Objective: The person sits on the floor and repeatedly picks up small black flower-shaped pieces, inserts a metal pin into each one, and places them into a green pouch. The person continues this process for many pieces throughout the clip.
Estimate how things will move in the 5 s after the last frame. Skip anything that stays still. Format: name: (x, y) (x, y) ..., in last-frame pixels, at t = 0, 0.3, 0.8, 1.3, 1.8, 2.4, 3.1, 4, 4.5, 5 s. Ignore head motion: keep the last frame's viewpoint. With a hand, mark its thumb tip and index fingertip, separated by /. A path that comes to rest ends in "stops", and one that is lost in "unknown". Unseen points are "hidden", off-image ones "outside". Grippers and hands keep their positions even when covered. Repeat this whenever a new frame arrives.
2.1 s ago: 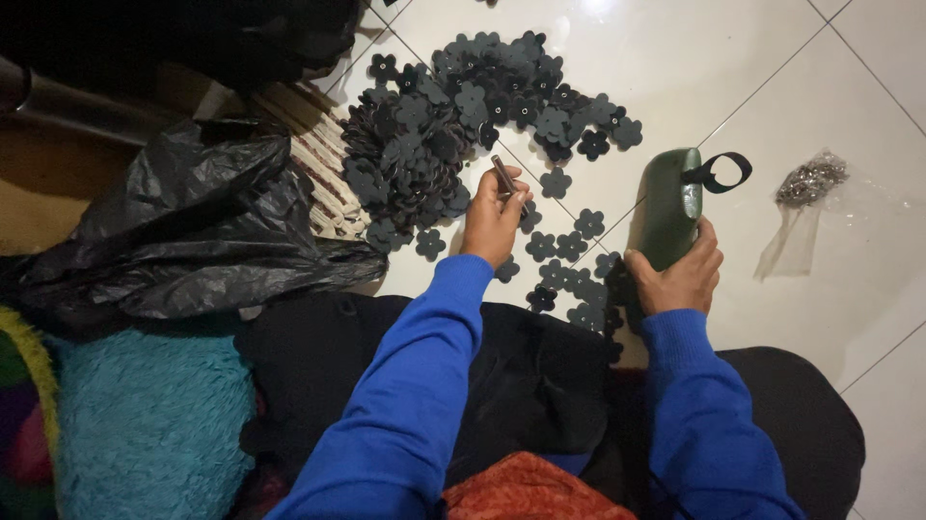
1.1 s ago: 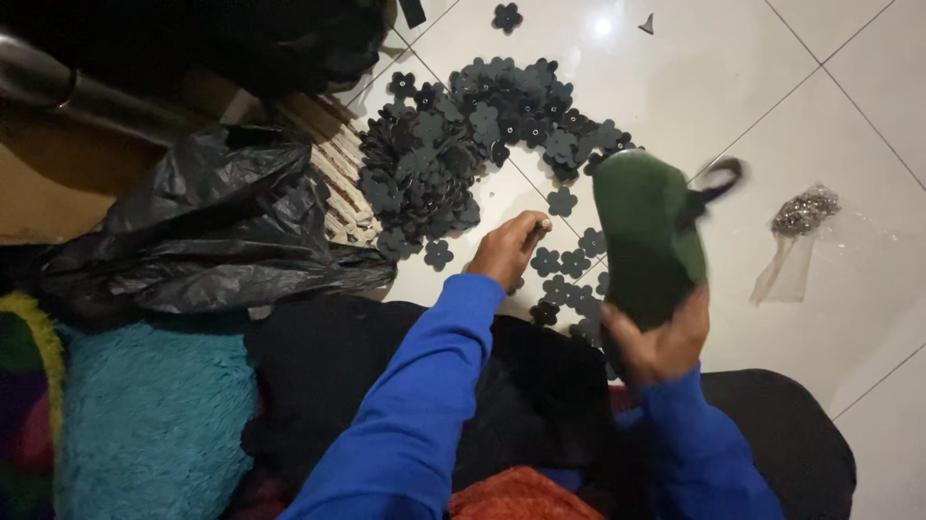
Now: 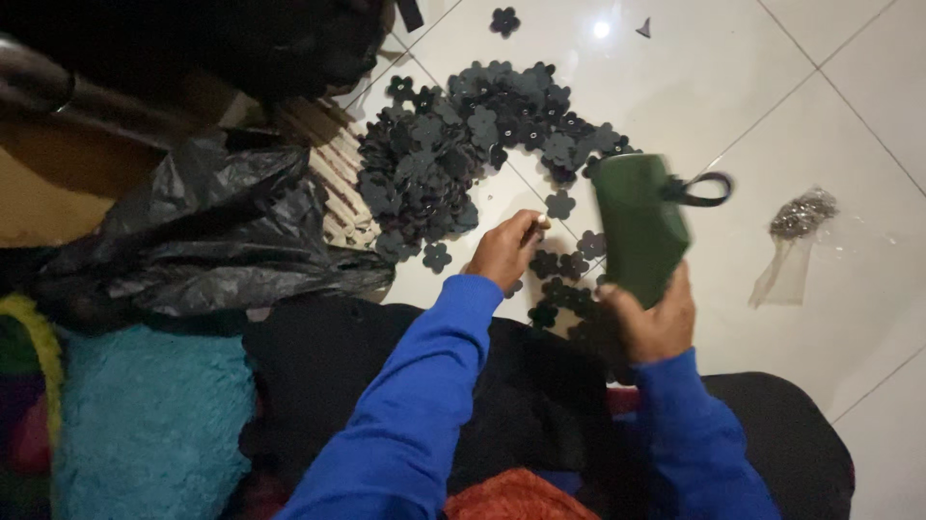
green plastic shoe last with black loop: (639, 231) (677, 247) (665, 232) (664, 232) (663, 232) (645, 229) (620, 289) (680, 235) stops
metal punch rod: (537, 225) (500, 196) (530, 229) (527, 227) (529, 227) (555, 266) (555, 262) (500, 213) (508, 215) (562, 243)
left hand: (541, 230)/(542, 217) (522, 208)/(516, 203) (546, 248)/(542, 238) (543, 248)/(541, 239) (545, 248)/(542, 237) (550, 271)/(563, 258) (552, 267)/(561, 255) (522, 232)/(503, 228) (527, 237)/(506, 233) (566, 250)/(561, 249)
right hand: (609, 289)/(647, 246) (642, 271)/(705, 248) (625, 270)/(700, 246) (625, 273)/(698, 248) (624, 271)/(700, 246) (609, 286)/(677, 242) (584, 350)/(653, 284) (642, 277)/(714, 254) (638, 272)/(713, 248) (639, 270)/(714, 246)

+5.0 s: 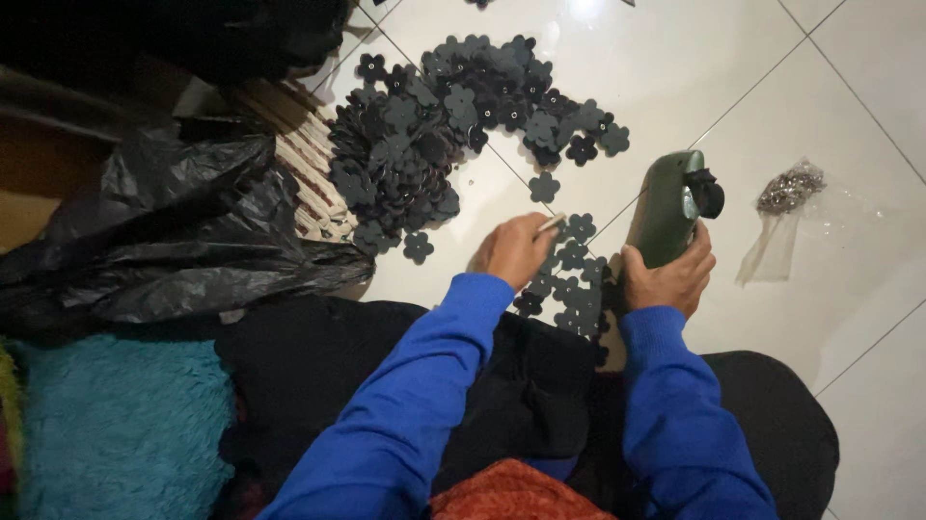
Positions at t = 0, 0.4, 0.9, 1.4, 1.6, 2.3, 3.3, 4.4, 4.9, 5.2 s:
metal punch rod: (548, 225) (516, 196) (413, 165) (437, 159) (426, 159) (454, 198) (458, 196) (462, 185) (481, 180) (478, 177)
black flower-shaped piece: hidden hidden hidden hidden hidden (466, 230) (466, 230) (486, 209) (514, 215) (514, 215)
left hand: (552, 233)/(548, 231) (521, 197)/(517, 194) (434, 187)/(417, 178) (460, 189)/(432, 175) (439, 175)/(420, 173) (463, 223)/(454, 217) (456, 229)/(447, 214) (478, 201)/(469, 194) (498, 196)/(485, 191) (502, 187)/(497, 170)

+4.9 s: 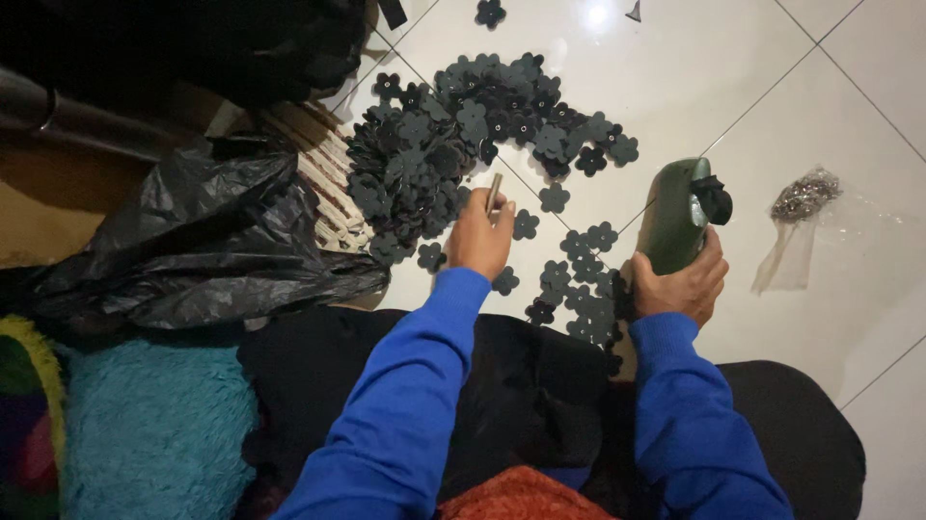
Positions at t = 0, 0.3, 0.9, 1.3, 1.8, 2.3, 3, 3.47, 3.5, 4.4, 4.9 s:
green plastic shoe last with black loop: (676, 217) (676, 216) (674, 217) (673, 219) (673, 218) (631, 216) (651, 236) (649, 207) (657, 208) (682, 216) (684, 213)
metal punch rod: (493, 192) (491, 188) (491, 190) (492, 192) (508, 207) (531, 215) (536, 215) (521, 207) (519, 204) (534, 208) (485, 214)
black flower-shaped piece: (524, 224) (524, 224) (524, 224) (524, 224) (524, 224) (524, 224) (524, 224) (524, 224) (524, 224) (544, 245) (551, 260)
left hand: (511, 207)/(498, 202) (515, 198)/(509, 182) (516, 197)/(507, 186) (516, 201)/(508, 191) (527, 214)/(521, 206) (537, 217)/(537, 210) (539, 221)/(538, 210) (536, 210)/(534, 208) (535, 207)/(532, 205) (542, 241)/(526, 226) (488, 240)/(479, 220)
right hand: (637, 258)/(710, 230) (637, 258)/(709, 231) (636, 257)/(709, 229) (637, 261)/(710, 231) (635, 258)/(710, 230) (604, 282)/(650, 233) (585, 318)/(623, 255) (615, 266)/(654, 229) (624, 260)/(663, 226) (643, 255)/(718, 228) (645, 252)/(719, 225)

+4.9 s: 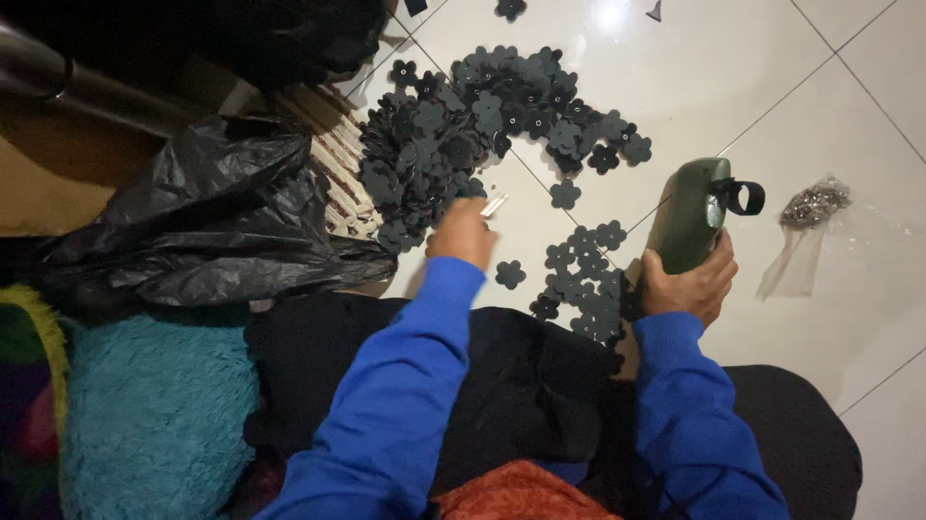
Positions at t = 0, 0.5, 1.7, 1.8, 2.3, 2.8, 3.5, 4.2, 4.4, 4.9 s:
green plastic shoe last with black loop: (690, 217) (686, 216) (686, 217) (686, 218) (687, 218) (685, 217) (685, 218) (684, 216) (670, 217) (580, 264)
metal punch rod: (492, 208) (465, 213) (501, 185) (499, 186) (500, 189) (500, 190) (503, 190) (527, 224) (537, 226) hidden
black flower-shaped piece: (474, 232) (474, 232) (526, 231) (525, 230) (525, 230) (525, 230) (525, 230) hidden hidden hidden
left hand: (494, 235)/(486, 214) (465, 236)/(456, 226) (522, 199)/(515, 178) (523, 201)/(515, 180) (520, 207)/(513, 189) (525, 209)/(515, 192) (525, 209)/(517, 191) (533, 230)/(535, 218) (540, 228)/(541, 221) (549, 219)/(548, 211)
right hand: (649, 254)/(724, 231) (645, 254)/(722, 230) (643, 254)/(720, 231) (642, 254)/(719, 230) (643, 256)/(718, 232) (643, 256)/(718, 233) (642, 256)/(718, 233) (643, 253)/(719, 231) (633, 253)/(702, 225) (571, 324)/(616, 249)

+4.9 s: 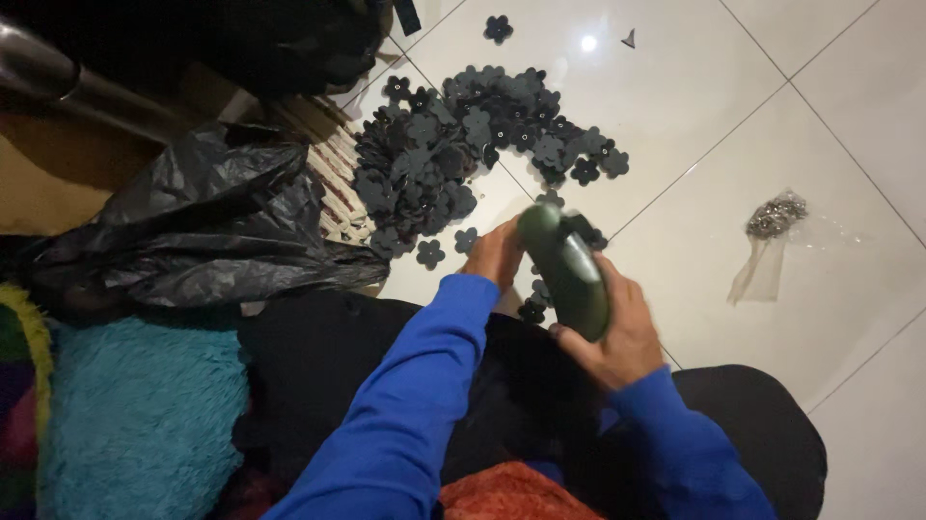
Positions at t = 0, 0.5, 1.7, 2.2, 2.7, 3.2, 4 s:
green plastic shoe last with black loop: (564, 272) (565, 264) (681, 256) (677, 233) (674, 231) stops
metal punch rod: hidden hidden (504, 213) (546, 252) (462, 223) (491, 218) (490, 195)
black flower-shaped piece: (467, 240) (467, 240) (467, 240) (467, 240) (467, 240) (498, 234) (511, 240)
left hand: (534, 230)/(532, 223) (534, 230)/(536, 217) (521, 234)/(500, 226) (547, 268)/(540, 261) (469, 248)/(458, 232) (497, 239)/(488, 220) (503, 206)/(502, 188)
right hand: (557, 330)/(598, 257) (561, 325)/(602, 250) (652, 278)/(696, 259) (640, 269)/(710, 245) (638, 265)/(706, 241) (632, 262)/(702, 241) (629, 265)/(702, 245)

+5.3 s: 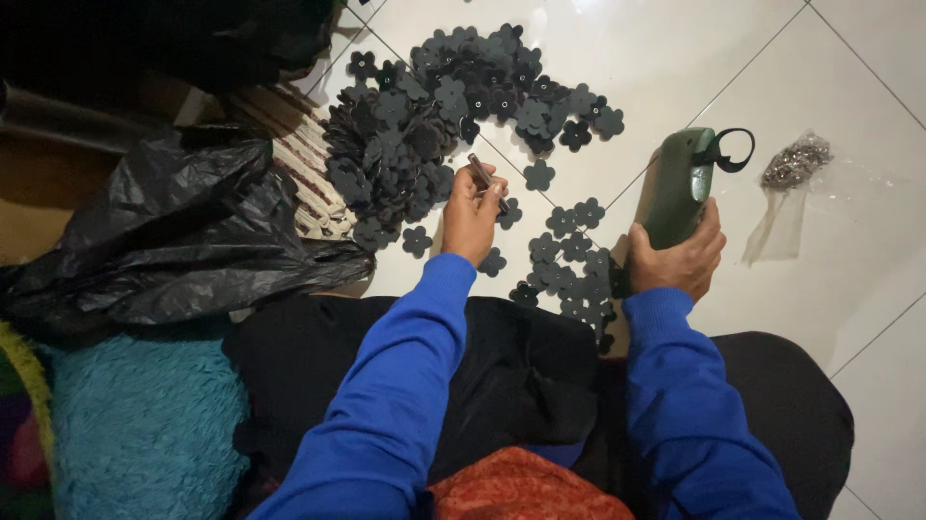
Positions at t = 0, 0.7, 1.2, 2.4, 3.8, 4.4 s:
green plastic shoe last with black loop: (676, 189) (676, 189) (676, 190) (639, 227) (557, 239) (676, 211)
metal punch rod: (483, 176) (485, 176) (485, 177) (527, 206) hidden (478, 176)
left hand: (497, 185)/(494, 168) (501, 189)/(498, 175) (501, 190)/(498, 177) (534, 207)/(532, 200) (526, 208)/(529, 195) (488, 188)/(488, 181)
right hand: (636, 230)/(712, 200) (636, 230)/(712, 200) (635, 231)/(710, 201) (597, 306)/(651, 236) (547, 300)/(594, 217) (646, 244)/(710, 206)

